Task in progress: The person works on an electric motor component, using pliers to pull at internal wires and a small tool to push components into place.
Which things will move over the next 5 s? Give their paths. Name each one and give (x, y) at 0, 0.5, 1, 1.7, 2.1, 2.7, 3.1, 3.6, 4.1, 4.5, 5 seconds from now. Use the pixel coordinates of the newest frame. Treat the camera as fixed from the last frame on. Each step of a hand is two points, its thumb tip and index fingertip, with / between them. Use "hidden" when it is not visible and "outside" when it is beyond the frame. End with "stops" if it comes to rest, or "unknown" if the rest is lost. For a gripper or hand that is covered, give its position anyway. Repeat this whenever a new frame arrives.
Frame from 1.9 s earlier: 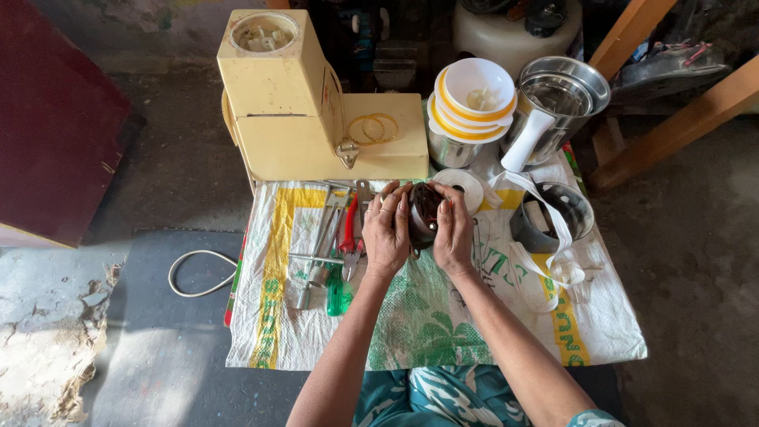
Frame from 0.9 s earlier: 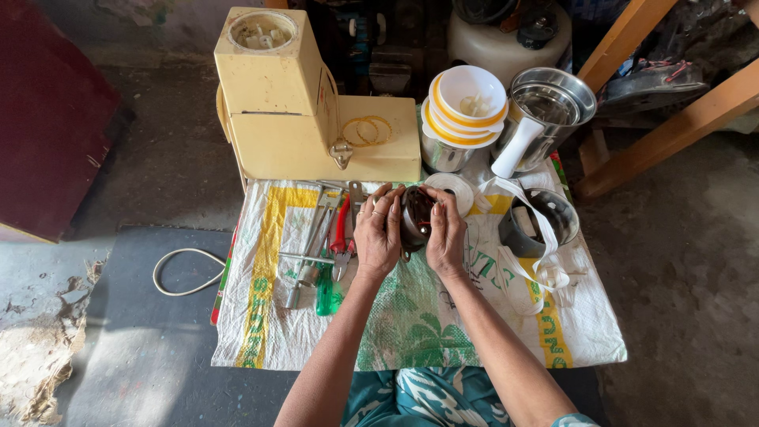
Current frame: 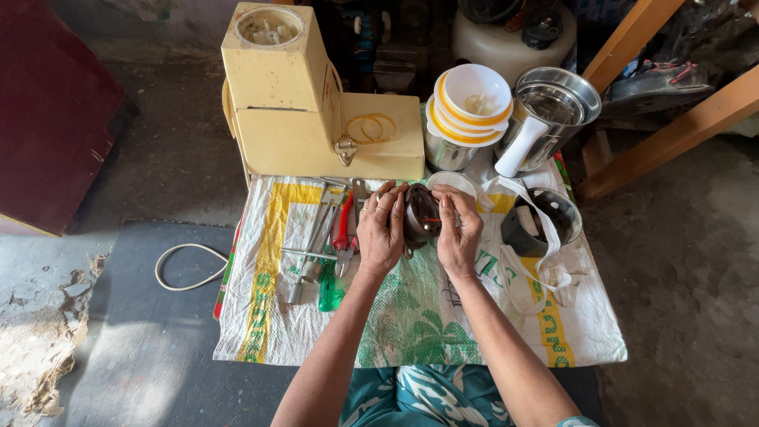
left hand: (399, 199)/(403, 186) (399, 199)/(403, 184) (400, 199)/(404, 185) (397, 197)/(402, 183) (398, 196)/(399, 180) (426, 208)/(424, 199) (423, 208)/(418, 205) (421, 207)/(416, 202) (423, 207)/(417, 203) (434, 205)/(427, 198) (431, 206)/(426, 199)
right hand: (444, 198)/(436, 194) (442, 194)/(433, 186) (429, 190)/(426, 166) (429, 184)/(435, 166) (437, 182)/(447, 167) (433, 185)/(441, 175) (458, 182)/(459, 176) (449, 211)/(447, 200) (447, 169)/(449, 162) (449, 174)/(448, 172) (453, 168)/(448, 171)

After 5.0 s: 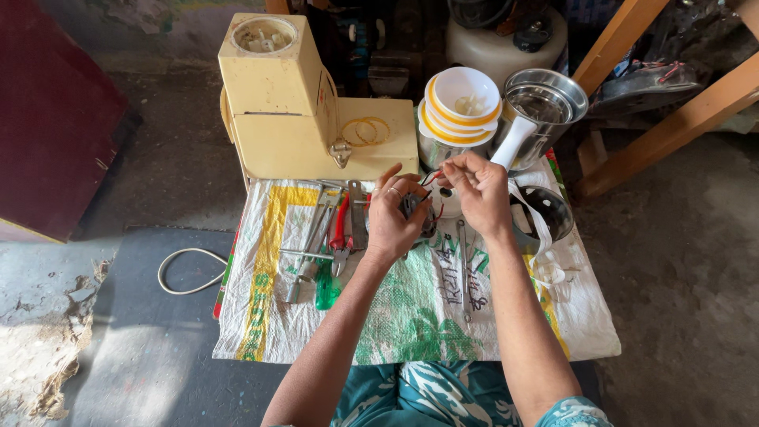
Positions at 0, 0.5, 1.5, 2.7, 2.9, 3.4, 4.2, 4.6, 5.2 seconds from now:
left hand: (425, 203)/(421, 196) (428, 240)/(415, 196) (419, 237)/(399, 177) stops
right hand: (447, 166)/(442, 169) (435, 210)/(440, 198) (420, 182)/(422, 180) (415, 212)/(421, 216) stops

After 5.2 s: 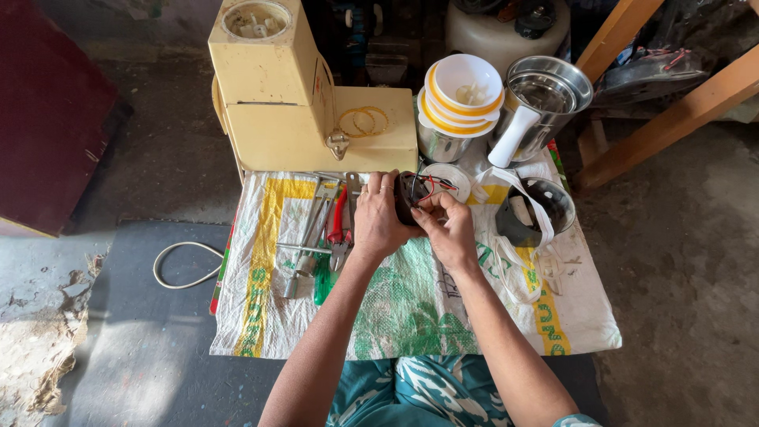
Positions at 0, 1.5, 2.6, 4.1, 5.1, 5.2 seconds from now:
right hand: (412, 210)/(418, 210) (410, 208)/(424, 210) (411, 211)/(425, 210) (418, 210)/(421, 207) (399, 146)/(401, 138) (394, 147)/(396, 141)

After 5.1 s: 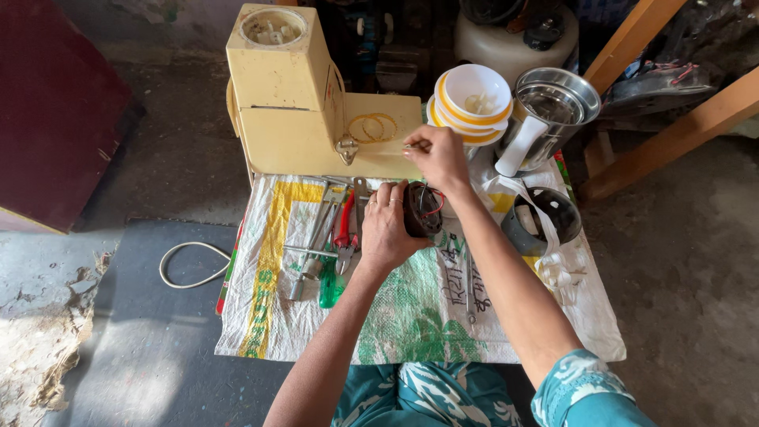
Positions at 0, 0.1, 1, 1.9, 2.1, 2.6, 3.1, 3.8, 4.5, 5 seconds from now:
dark round electric motor with wires: (419, 210) (418, 210) (418, 218) (419, 220) (419, 220) (416, 223) stops
left hand: (429, 245)/(402, 180) (428, 245)/(403, 182) (425, 241)/(404, 187) (414, 255)/(417, 188) (408, 251)/(415, 192) (416, 250)/(412, 189) (422, 254)/(414, 192) (416, 260)/(415, 193) stops
right hand: (405, 153)/(407, 145) (400, 154)/(402, 147) (439, 188)/(436, 194) (434, 192)/(438, 195) (434, 192)/(439, 196) (425, 189)/(435, 194) (425, 194)/(436, 199) (423, 190)/(435, 198) (422, 191)/(436, 201) (421, 194)/(432, 191)

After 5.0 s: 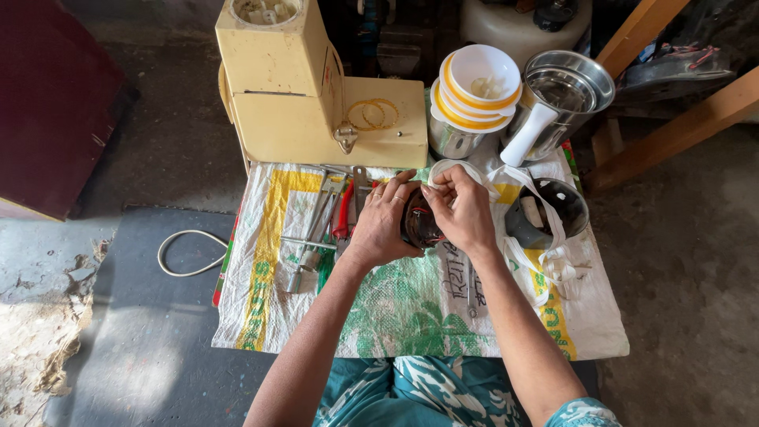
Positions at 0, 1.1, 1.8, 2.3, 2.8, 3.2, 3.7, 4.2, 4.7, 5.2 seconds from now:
right hand: (424, 186)/(436, 183) (430, 190)/(437, 188) (435, 200)/(433, 192) (461, 197)/(445, 181) (456, 203)/(435, 184) stops

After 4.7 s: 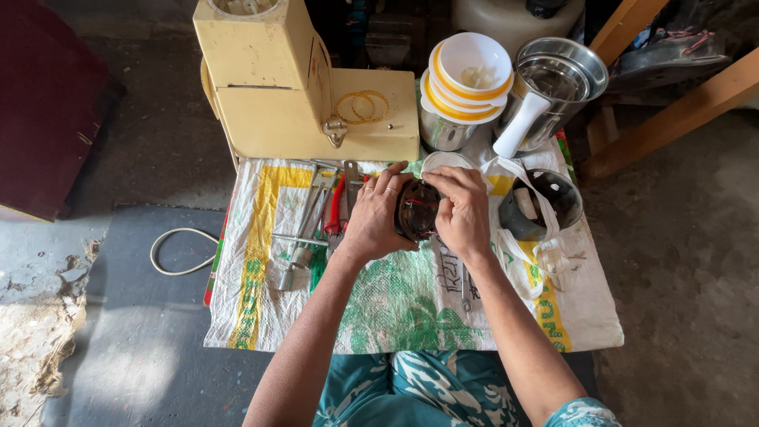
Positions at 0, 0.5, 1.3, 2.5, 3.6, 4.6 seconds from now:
right hand: (453, 199)/(427, 175) (449, 202)/(426, 183) (452, 198)/(433, 176) (425, 188)/(428, 175) (423, 175)/(432, 183) (426, 186)/(428, 178)

